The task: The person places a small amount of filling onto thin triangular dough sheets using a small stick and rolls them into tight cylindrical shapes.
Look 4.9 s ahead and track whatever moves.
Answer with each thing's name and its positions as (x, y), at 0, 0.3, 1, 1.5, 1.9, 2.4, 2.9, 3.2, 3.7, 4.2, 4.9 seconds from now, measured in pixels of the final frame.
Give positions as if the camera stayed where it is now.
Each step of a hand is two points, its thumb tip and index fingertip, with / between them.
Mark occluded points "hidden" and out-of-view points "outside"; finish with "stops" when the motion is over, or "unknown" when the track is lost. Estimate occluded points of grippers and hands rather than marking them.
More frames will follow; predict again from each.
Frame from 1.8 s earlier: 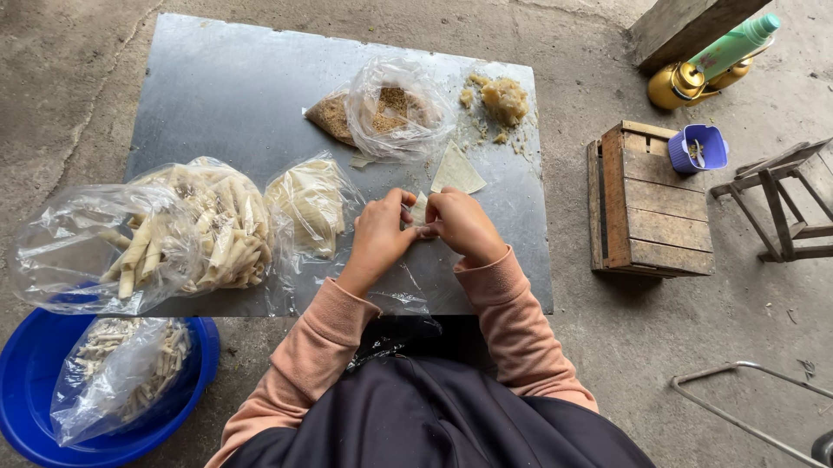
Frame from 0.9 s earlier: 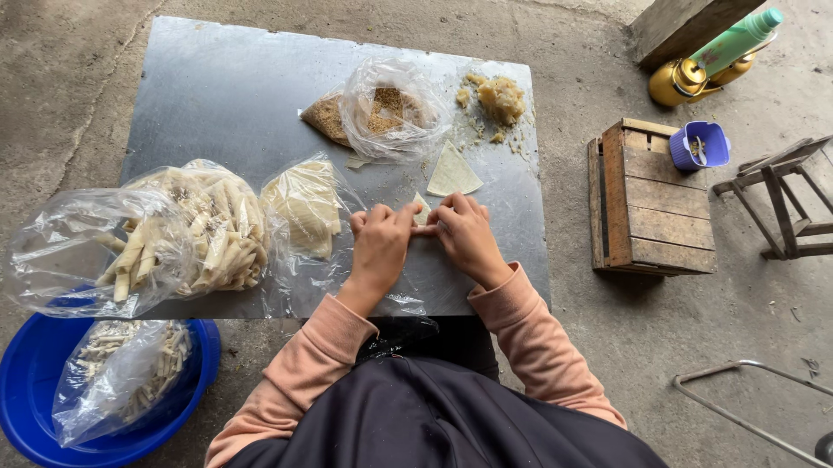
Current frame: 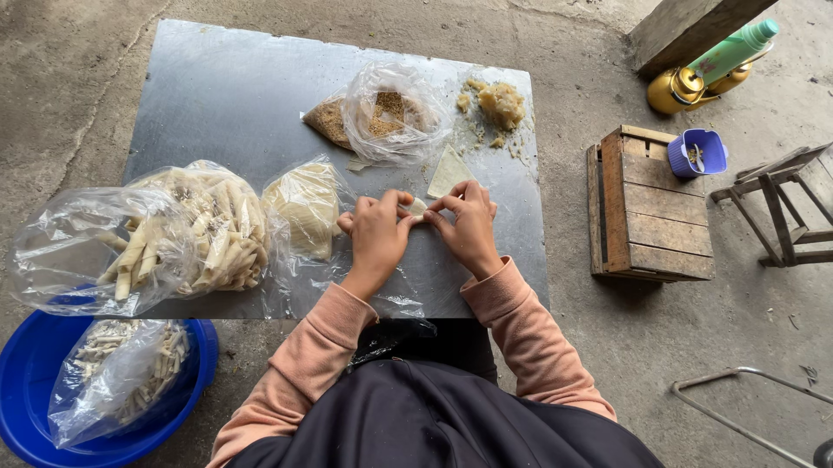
triangular dough sheet: (416, 209) (419, 214) (415, 211) (417, 203) (106, 277) (146, 259) (146, 259) (146, 259) (146, 259) hidden hidden
triangular dough sheet: (449, 172) (449, 172) (449, 172) (449, 172) (450, 165) (417, 223) (428, 228) stops
small clear stick: hidden hidden hidden hidden hidden hidden (395, 109) (391, 102) (433, 122) (460, 227) (466, 239)
left hand: (414, 216)/(408, 200) (413, 215)/(417, 200) (406, 192)/(392, 162) (418, 205)/(412, 177) (136, 271)/(77, 262) (374, 238)/(357, 206) (402, 238)/(397, 207) stops
right hand: (428, 215)/(431, 210) (427, 217)/(428, 211) (414, 188)/(429, 181) (447, 191)/(455, 178) (452, 182)/(450, 180) (420, 228)/(419, 204) (401, 118)/(403, 111) (406, 112)/(402, 102) (454, 122)/(450, 115) (485, 230)/(480, 221) (490, 246)/(484, 238)

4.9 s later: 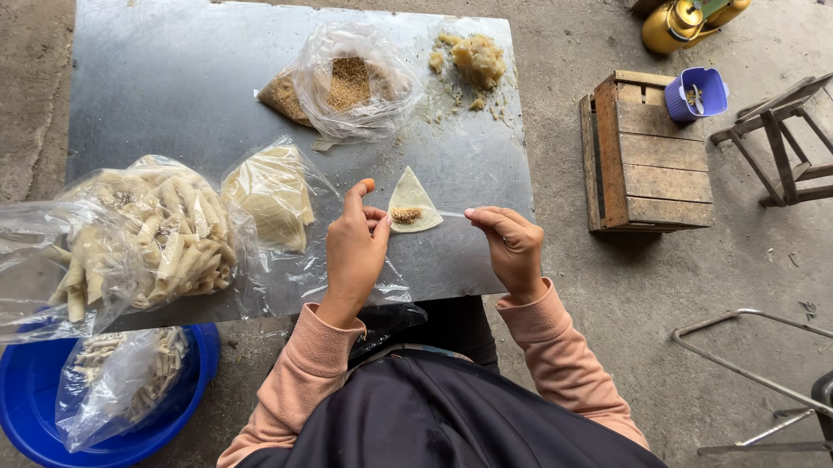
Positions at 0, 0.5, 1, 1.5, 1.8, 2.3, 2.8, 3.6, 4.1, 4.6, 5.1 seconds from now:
triangular dough sheet: (411, 205) (411, 205) (411, 205) (412, 204) (409, 196) (411, 195) (409, 191) (408, 191) (410, 188) (407, 186) (409, 196)
small clear stick: (450, 214) (412, 91) hidden hidden hidden hidden hidden hidden hidden hidden hidden
left hand: (386, 218)/(369, 184) (395, 211)/(380, 182) (399, 211)/(387, 177) (403, 212)/(391, 176) (402, 211)/(392, 175) (399, 218)/(402, 181) (401, 219)/(406, 194) (401, 205)/(396, 187) (403, 203)/(403, 183) (400, 190)/(402, 175) (403, 173)/(382, 135)
right hand: (476, 219)/(469, 211) (421, 98)/(422, 79) (439, 200)/(444, 193) (434, 218)/(438, 213) (416, 223)/(416, 208) (414, 223)/(407, 210) (412, 221)/(406, 209) (411, 207)/(416, 203) (419, 205)/(419, 198) (416, 199)/(418, 191) (406, 175)/(424, 163)

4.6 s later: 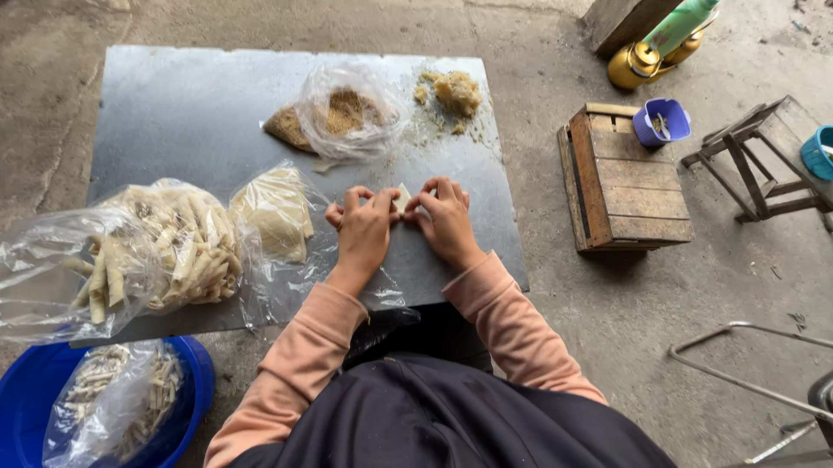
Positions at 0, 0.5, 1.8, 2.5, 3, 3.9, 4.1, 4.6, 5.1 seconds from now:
clear plastic bag of dough sheets: (280, 231) (280, 231) (280, 231) (342, 253) (353, 239) (310, 205) (306, 206) (368, 246) (313, 238)
stack of triangular dough sheets: hidden hidden hidden hidden hidden hidden hidden (386, 281) (477, 258)
left hand: (394, 208)/(395, 194) (397, 193)/(376, 158) (301, 301)/(253, 295) (339, 335)/(331, 322) (351, 311)/(356, 291) (437, 278)/(441, 252) (433, 285)/(439, 255) (403, 228)/(391, 182) (394, 294)/(398, 263)
right hand: (410, 217)/(411, 209) (400, 195)/(416, 182) (395, 238)/(402, 236) (392, 328)/(352, 318) (318, 253)/(308, 236) (346, 214)/(345, 197) (351, 217)/(349, 199) (422, 289)/(410, 262) (510, 255)/(505, 239)

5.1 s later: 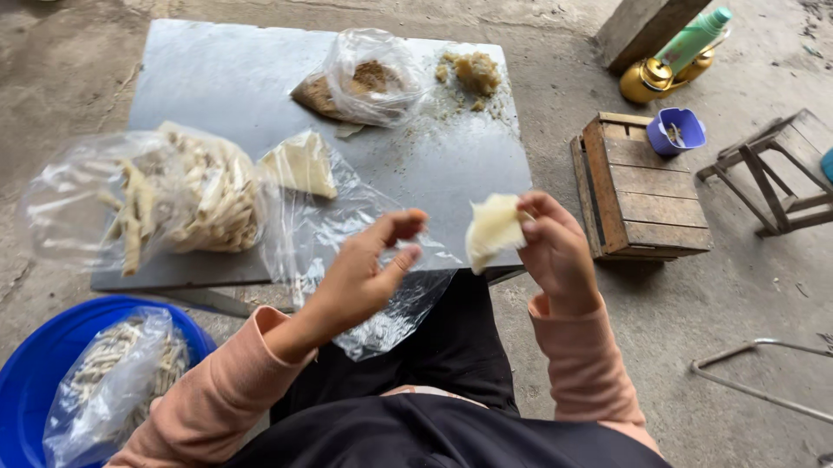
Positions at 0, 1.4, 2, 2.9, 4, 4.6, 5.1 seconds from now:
stack of triangular dough sheets: (495, 229) (423, 155) (436, 178) (425, 171) (413, 153) (419, 159) (420, 150)
triangular dough sheet: hidden hidden hidden (483, 107) (445, 140) stops
left hand: (407, 260)/(413, 230) (371, 137)/(427, 156) (423, 178)/(431, 167) (417, 170)/(417, 157) (403, 157)/(402, 138) (408, 162)/(410, 144) (418, 175)/(416, 140)
right hand: (529, 227)/(524, 207) (445, 168)/(437, 150) (447, 158)/(453, 132) (490, 140)/(483, 136) (440, 153)/(452, 155) (446, 141)/(453, 134) (421, 182)/(423, 160)

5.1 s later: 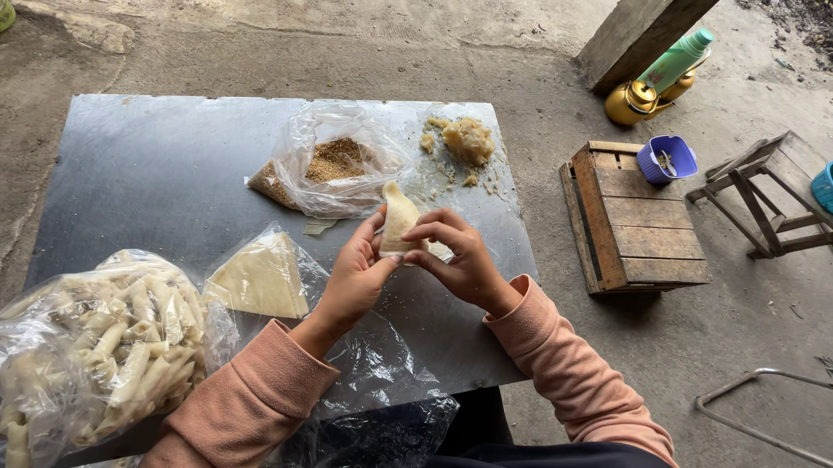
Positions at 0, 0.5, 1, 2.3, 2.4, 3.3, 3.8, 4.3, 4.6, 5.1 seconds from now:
stack of triangular dough sheets: (400, 224) (405, 219) (402, 221) (390, 222) (384, 218) (378, 217) (394, 226) (400, 240) (400, 240) (369, 213)
triangular dough sheet: hidden hidden hidden (474, 199) (470, 211) (426, 228) (428, 254) stops
triangular dough sheet: hidden hidden hidden hidden hidden hidden hidden (404, 226) (423, 212) (427, 223)
left hand: (399, 252)/(394, 205) (406, 257)/(395, 203) (403, 255)/(385, 205) (358, 227)/(364, 194) (351, 225)/(352, 189) (347, 226)/(348, 190) (373, 237)/(365, 198) (388, 246)/(378, 210) (387, 246)/(378, 209) (347, 226)/(333, 188)
right hand: (403, 266)/(405, 241) (401, 254)/(411, 235) (409, 247)/(406, 241) (518, 184)/(475, 179) (487, 187)/(472, 179) (428, 250)/(409, 230) (417, 261)/(436, 226) (438, 230)/(434, 223) (434, 236)/(430, 211) (457, 234)/(447, 220)

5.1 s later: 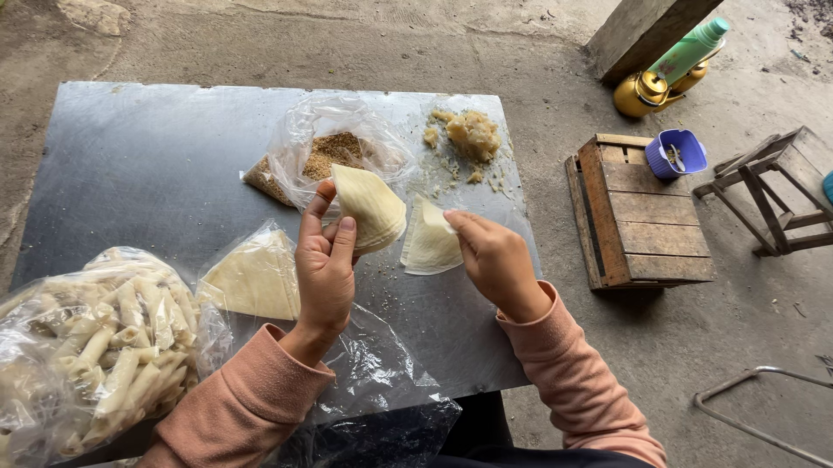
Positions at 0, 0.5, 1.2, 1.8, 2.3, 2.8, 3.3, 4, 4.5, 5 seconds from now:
stack of triangular dough sheets: (370, 209) (382, 218) (387, 222) (389, 222) (390, 222) (405, 231) (415, 237) (386, 223) (390, 228) (414, 240)
triangular dough sheet: (433, 230) (423, 239) (431, 256) (446, 250) (440, 265) (440, 265) (440, 265) (440, 265) hidden hidden
triangular dough sheet: hidden hidden hidden hidden hidden hidden hidden (447, 209) (433, 246) (430, 281)
left hand: (347, 222)/(333, 182) (361, 227)/(351, 189) (367, 229)/(357, 194) (370, 230)/(362, 196) (370, 230)/(362, 194) (383, 240)/(379, 204) (416, 268)/(392, 211) (369, 233)/(341, 190) (377, 237)/(349, 192) (406, 267)/(379, 204)
right hand: (459, 232)/(449, 217) (436, 272)/(423, 253) (435, 253)/(434, 235) (464, 254)/(474, 253) (463, 251)/(472, 250) (445, 251)/(454, 224) (425, 260)/(424, 252) (467, 220)/(457, 212) (438, 282)/(421, 273) (424, 266)/(425, 253)

